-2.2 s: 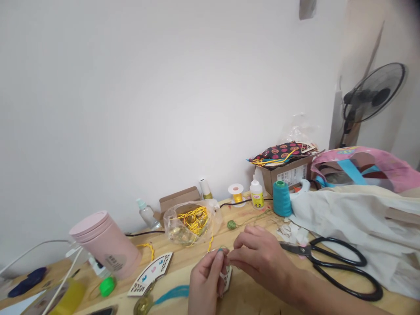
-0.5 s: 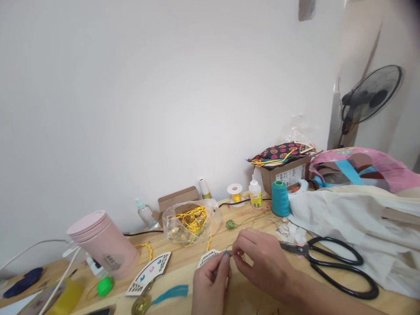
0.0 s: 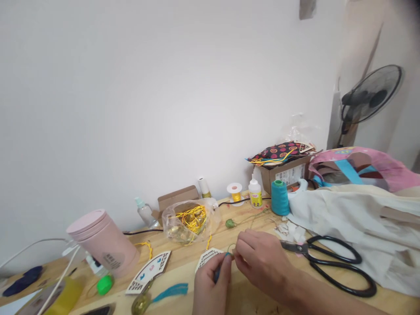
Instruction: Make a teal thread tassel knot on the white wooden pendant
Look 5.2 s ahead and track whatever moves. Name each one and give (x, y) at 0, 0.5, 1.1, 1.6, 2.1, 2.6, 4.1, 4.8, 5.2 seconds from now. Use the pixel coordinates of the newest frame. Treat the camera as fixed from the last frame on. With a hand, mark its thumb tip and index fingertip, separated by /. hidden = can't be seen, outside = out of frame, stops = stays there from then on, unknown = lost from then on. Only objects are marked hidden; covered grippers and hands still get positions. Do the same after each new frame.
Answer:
teal thread tassel: (221, 264) (220, 267) (218, 264) (218, 264) (222, 258) (216, 273) hidden (209, 267) (217, 272)
thin gold thread: (232, 250) (233, 251) (231, 248) (229, 247) (229, 250) (232, 249) (220, 256) (218, 258) (223, 249)
left hand: (234, 254)/(236, 269) (234, 255)/(234, 275) (230, 252)/(234, 264) (229, 253)/(234, 258) (230, 254)/(233, 258) (234, 255)/(237, 258) (213, 246)/(213, 248) (207, 241)/(208, 247) (212, 242)/(210, 244)
right hand: (241, 248)/(242, 259) (243, 248)/(243, 257) (240, 255)/(237, 255) (234, 251)/(232, 253) (232, 250)/(232, 254) (232, 243)/(236, 249) (227, 265)/(227, 276) (235, 273)/(238, 284) (243, 244)/(242, 254)

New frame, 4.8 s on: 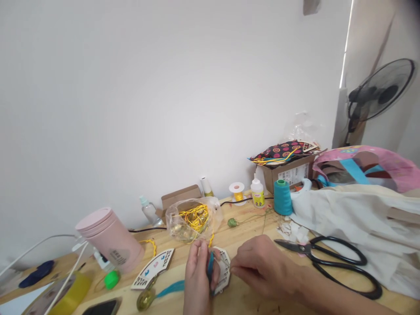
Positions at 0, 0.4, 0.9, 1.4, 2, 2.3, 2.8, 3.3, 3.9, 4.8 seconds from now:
teal thread tassel: (211, 264) (219, 270) (226, 279) (233, 291) (235, 286) (228, 279) (219, 272) (218, 279) (238, 277) (233, 299)
thin gold thread: (220, 256) (225, 247) (225, 251) (230, 253) (229, 253) (228, 246) (225, 249) (224, 252) (238, 251) (229, 253)
left hand: (209, 239)/(210, 245) (214, 241)/(212, 242) (234, 253)/(218, 235) (245, 265)/(226, 235) (242, 261)/(238, 242) (231, 251)/(232, 247) (222, 246)/(224, 245) (222, 247)/(226, 252) (237, 256)/(243, 258) (243, 262)/(247, 275)
right hand: (237, 271)/(240, 282) (245, 243)/(244, 253) (237, 241)/(233, 235) (231, 254)/(235, 260) (229, 247)/(234, 251) (232, 248)/(231, 261) (237, 255)/(241, 269) (238, 278)/(237, 292) (242, 244)/(243, 255) (236, 256)/(234, 261)

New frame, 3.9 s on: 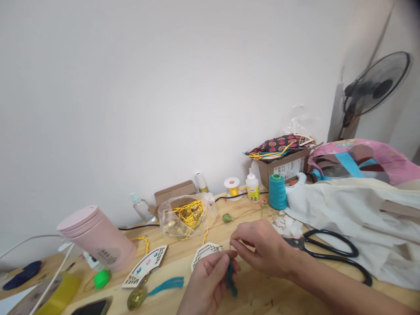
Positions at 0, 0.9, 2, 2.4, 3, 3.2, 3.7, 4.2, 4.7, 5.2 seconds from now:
teal thread tassel: (230, 275) (225, 296) (220, 299) (223, 264) (218, 296) (229, 258) (228, 260) (226, 258) (223, 257) (221, 256)
thin gold thread: (231, 248) (222, 250) (222, 246) (225, 244) (227, 249) (230, 255) (231, 257) (222, 247) (222, 245) (226, 246)
left hand: (230, 254)/(236, 254) (236, 259)/(240, 272) (230, 255)/(232, 266) (224, 251)/(229, 263) (228, 254)/(226, 273) (229, 255)/(228, 269) (227, 251)/(227, 267) (221, 248)/(225, 255) (223, 250)/(228, 255) (226, 250)/(229, 261)
right hand: (235, 241)/(236, 251) (229, 252)/(227, 258) (224, 250)/(227, 254) (223, 244)/(226, 252) (234, 247)/(232, 253) (232, 249)/(235, 255) (235, 251)/(236, 257) (229, 252)/(238, 263) (222, 249)/(216, 252) (220, 257)/(216, 253)

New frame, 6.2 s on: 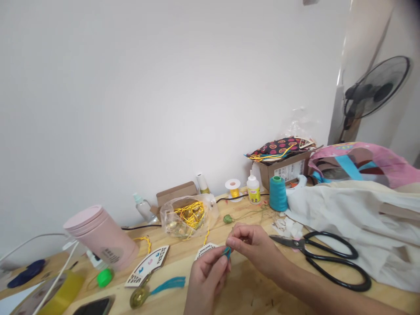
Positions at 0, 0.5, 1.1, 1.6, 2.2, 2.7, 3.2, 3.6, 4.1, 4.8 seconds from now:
teal thread tassel: (226, 253) (227, 252) (219, 261) (218, 261) (218, 264) (218, 263) (228, 255) (221, 257) (227, 254) (223, 254)
left hand: (227, 256)/(231, 252) (227, 251)/(230, 261) (231, 254)/(232, 248) (229, 255)/(233, 254) (231, 256)/(225, 251) (229, 255)/(227, 251) (228, 250)/(226, 255) (231, 252)/(229, 250) (230, 253)/(232, 260) (229, 254)/(226, 247)
right hand: (226, 239)/(232, 251) (225, 241)/(233, 253) (226, 247)/(229, 253) (226, 249)/(230, 255) (226, 243)/(232, 253) (227, 241)/(235, 251) (227, 241)/(232, 254) (225, 245)/(230, 254) (224, 248)/(225, 253) (225, 239)/(235, 252)

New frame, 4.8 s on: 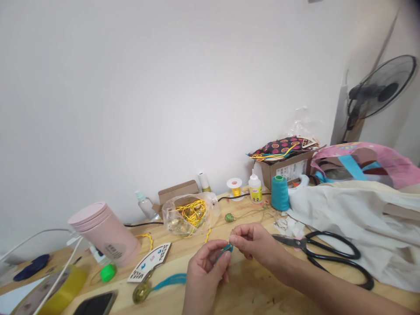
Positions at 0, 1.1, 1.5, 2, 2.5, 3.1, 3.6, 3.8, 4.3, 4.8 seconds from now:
teal thread tassel: (225, 251) (230, 254) (228, 266) (228, 270) (228, 272) (228, 273) (228, 275) (229, 266) (224, 261) (224, 274)
thin gold thread: (230, 242) (230, 245) stops
left hand: (231, 252)/(228, 245) (230, 253)/(231, 249) (231, 251)/(230, 251) (233, 252)/(230, 254) (232, 254)/(229, 258) (233, 254)/(230, 258) (234, 254)/(231, 256) (229, 251)/(225, 247) (239, 257)/(236, 244) (228, 250)/(233, 261)
right hand: (227, 237)/(237, 250) (225, 241)/(235, 251) (227, 242)/(235, 251) (227, 246)/(231, 253) (227, 246)/(230, 253) (227, 245)/(232, 256) (226, 247)/(229, 255) (226, 243)/(230, 250) (226, 245)/(229, 251) (226, 246)/(229, 254)

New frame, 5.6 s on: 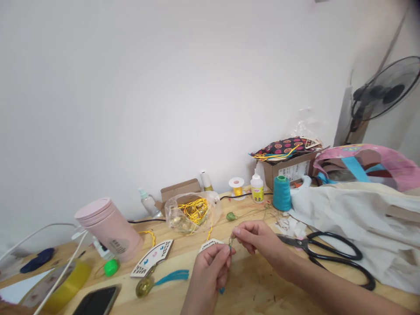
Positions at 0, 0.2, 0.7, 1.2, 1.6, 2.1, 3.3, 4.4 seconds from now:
teal thread tassel: (222, 289) (222, 287) (219, 285) (223, 271) (226, 260) (229, 248) (229, 251) (228, 247)
left hand: (230, 245)/(233, 258) (229, 244)/(233, 258) (228, 244)/(232, 255) (231, 246)/(231, 261) (231, 246)/(233, 258) (228, 243)/(232, 257) (230, 245)/(231, 260) (231, 242)/(230, 243)
right hand: (232, 228)/(243, 244) (232, 229)/(241, 243) (235, 232)/(228, 228) (230, 245)/(228, 247) (229, 240)/(229, 251) (231, 234)/(235, 247) (232, 243)/(230, 247) (229, 245)/(231, 247)

